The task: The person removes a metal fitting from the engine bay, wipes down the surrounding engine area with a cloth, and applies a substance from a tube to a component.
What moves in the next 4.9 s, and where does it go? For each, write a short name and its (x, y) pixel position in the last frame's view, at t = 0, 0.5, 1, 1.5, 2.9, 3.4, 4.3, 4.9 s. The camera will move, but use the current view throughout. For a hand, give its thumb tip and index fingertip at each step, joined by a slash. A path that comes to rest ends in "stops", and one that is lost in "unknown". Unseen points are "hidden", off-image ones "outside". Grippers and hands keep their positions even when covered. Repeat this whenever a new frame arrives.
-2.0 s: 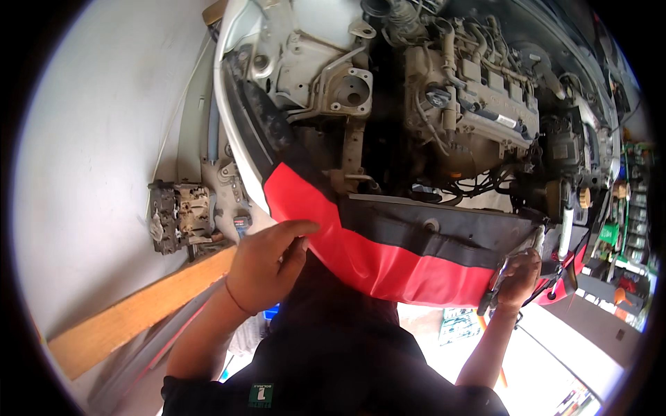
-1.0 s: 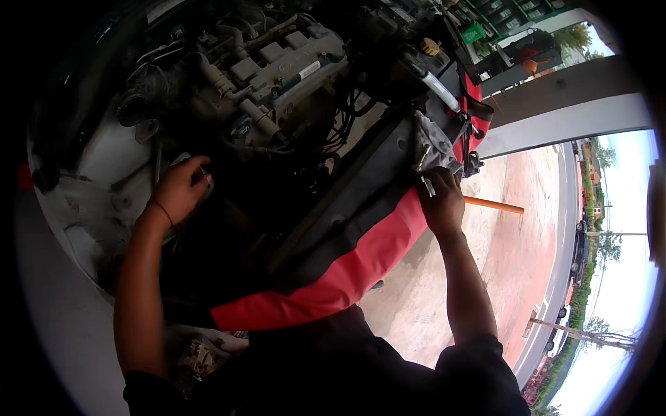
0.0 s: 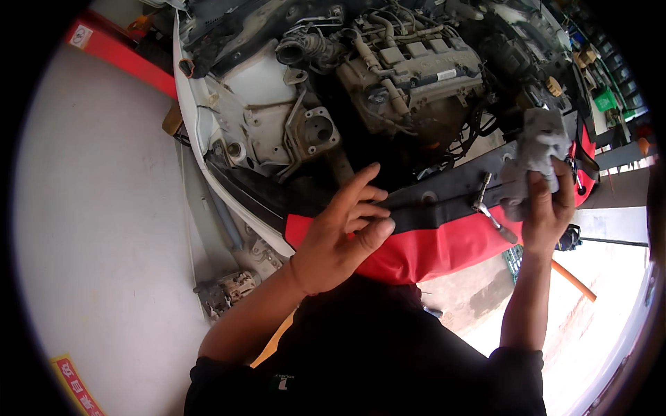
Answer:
grey cloth rag: (537, 156) (348, 163) (379, 169) (401, 174) (390, 175) (390, 163) (382, 151) (383, 155)
left hand: (378, 216)/(385, 185) (351, 143)/(348, 144) (390, 160)/(387, 162) (394, 155)/(392, 155) (382, 149)/(373, 144) (384, 155)/(378, 155) (378, 145)/(375, 144) (372, 146)/(377, 153)
right hand: (535, 175)/(539, 162) (442, 204)/(446, 190) (442, 208)/(452, 208) (440, 209)/(453, 214) (442, 209)/(449, 204) (448, 215)/(450, 212) (432, 200)/(433, 195) (445, 209)/(456, 215)

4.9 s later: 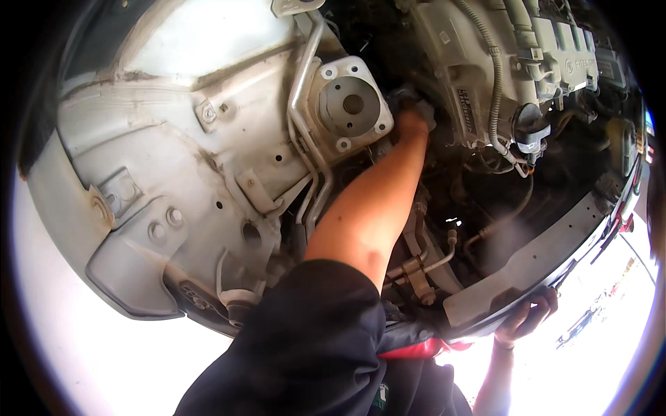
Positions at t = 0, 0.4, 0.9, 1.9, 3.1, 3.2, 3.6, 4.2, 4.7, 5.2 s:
grey cloth rag: (415, 107) (418, 108) (424, 117) (399, 164) (331, 117) (343, 104) (542, 364) (554, 306) (538, 332) (538, 252)
left hand: (407, 102)/(411, 108) (419, 98)/(418, 92) (427, 119)/(422, 108) (379, 154)/(380, 149) (327, 86)/(330, 66) (331, 76)/(339, 49) (542, 383)/(564, 360) (558, 306)/(558, 301) (541, 333)/(538, 329) (543, 250)/(541, 242)
right hand: (531, 305)/(533, 296) (530, 302)/(535, 295) (531, 304)/(533, 294) (525, 292)/(530, 290) (504, 349)/(513, 349) (499, 350)/(505, 348) (525, 340)/(522, 326) (542, 331)/(544, 314) (549, 340)/(549, 330) (546, 292)/(543, 289)

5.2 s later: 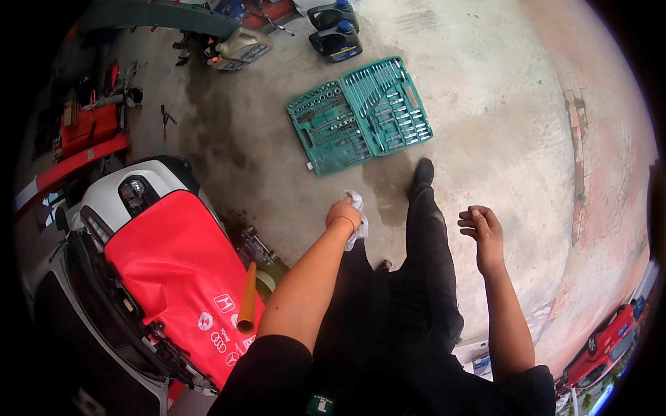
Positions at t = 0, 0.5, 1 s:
grey cloth rag: (356, 218) (356, 146) (348, 133)
left hand: (355, 206)/(349, 195) (351, 131)/(346, 131) (353, 127)/(350, 125)
right hand: (480, 213)/(472, 212) (499, 153)/(485, 155) (460, 111)/(436, 107)

